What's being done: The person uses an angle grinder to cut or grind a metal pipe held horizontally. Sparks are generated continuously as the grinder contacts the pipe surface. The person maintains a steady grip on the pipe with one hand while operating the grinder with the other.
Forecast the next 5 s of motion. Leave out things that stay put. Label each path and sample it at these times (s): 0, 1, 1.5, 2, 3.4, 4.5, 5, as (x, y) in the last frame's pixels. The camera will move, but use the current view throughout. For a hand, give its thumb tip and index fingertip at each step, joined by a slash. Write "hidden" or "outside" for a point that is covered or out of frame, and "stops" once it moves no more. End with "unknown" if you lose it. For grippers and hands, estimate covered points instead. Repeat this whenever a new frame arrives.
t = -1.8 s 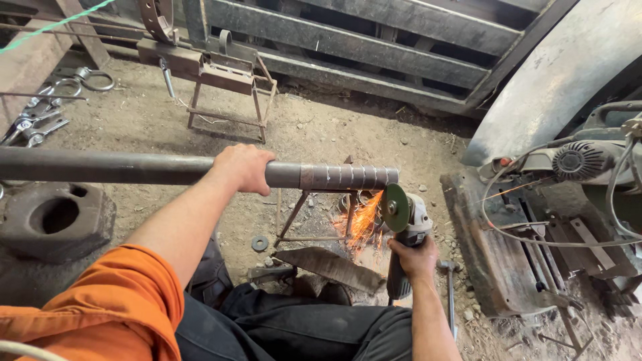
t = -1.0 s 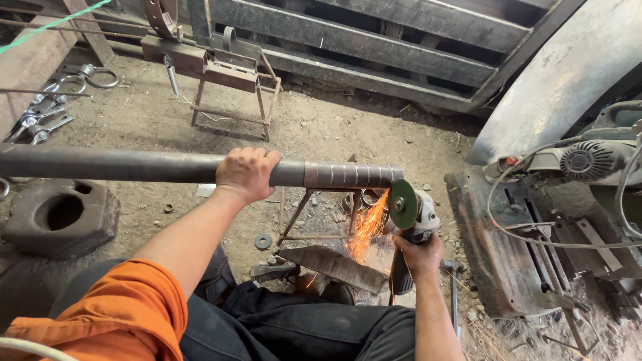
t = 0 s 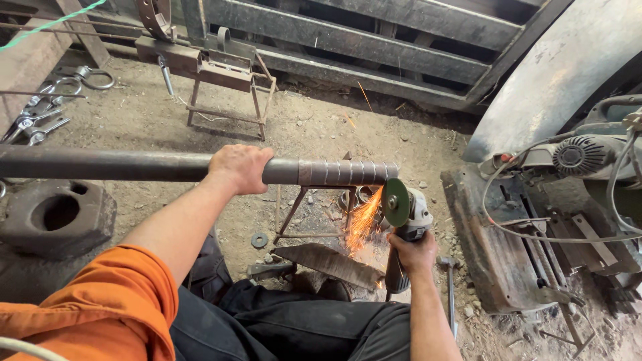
left hand: (262, 186)/(263, 164) (257, 188)/(261, 165) (260, 187)/(264, 164) (264, 180)/(265, 158) (267, 185)/(263, 164) (279, 183)/(281, 149) outside

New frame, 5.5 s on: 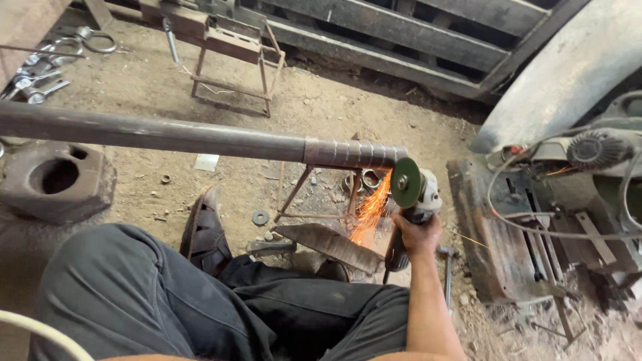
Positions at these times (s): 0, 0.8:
left hand: (358, 247)/(361, 242) (372, 320)/(381, 310)

